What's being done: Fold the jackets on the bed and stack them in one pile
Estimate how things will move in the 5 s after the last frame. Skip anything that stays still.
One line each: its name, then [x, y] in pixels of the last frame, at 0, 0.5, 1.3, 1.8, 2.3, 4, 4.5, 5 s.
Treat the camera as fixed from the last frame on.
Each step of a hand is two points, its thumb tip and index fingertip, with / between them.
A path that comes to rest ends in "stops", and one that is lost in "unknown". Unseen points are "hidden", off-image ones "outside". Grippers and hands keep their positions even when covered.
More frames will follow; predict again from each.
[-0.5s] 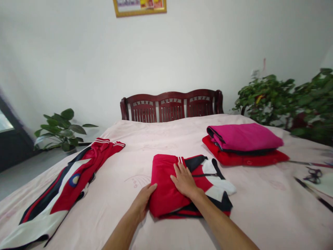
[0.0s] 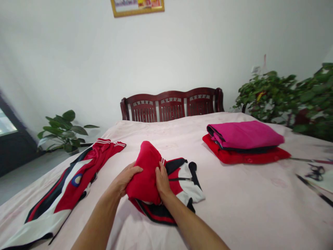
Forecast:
red, navy and white track jacket: [159, 186] [174, 184] [181, 190] [181, 190] [177, 189] hidden [246, 129] [248, 130]
left hand: [145, 169]/[148, 163] [184, 180]/[181, 166] [195, 240]/[196, 204] [150, 185]/[150, 182] [152, 185]/[154, 182] [153, 186]/[153, 184] [154, 188]/[154, 185] [155, 188]/[157, 186]
right hand: [157, 168]/[159, 162] [179, 166]/[173, 167] [171, 166]/[171, 158] [189, 164]/[193, 162] [185, 174]/[182, 174] unknown

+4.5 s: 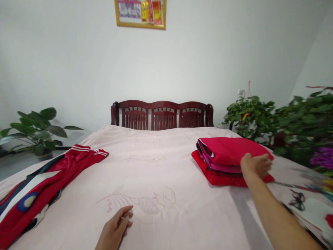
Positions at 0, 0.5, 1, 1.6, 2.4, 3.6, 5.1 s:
red, navy and white track jacket with round badge: [39, 191] [39, 191] [39, 191] [4, 216] hidden [142, 216] [155, 200]
left hand: [131, 215]/[132, 209] [132, 216]/[135, 212] [129, 219]/[135, 213] outside/[0, 227] unknown
right hand: [246, 150]/[256, 148] [217, 149]/[217, 145] [172, 207]/[173, 195] [174, 205]/[173, 195] [175, 204]/[173, 196] [175, 211]/[173, 209] [190, 172]/[192, 170]

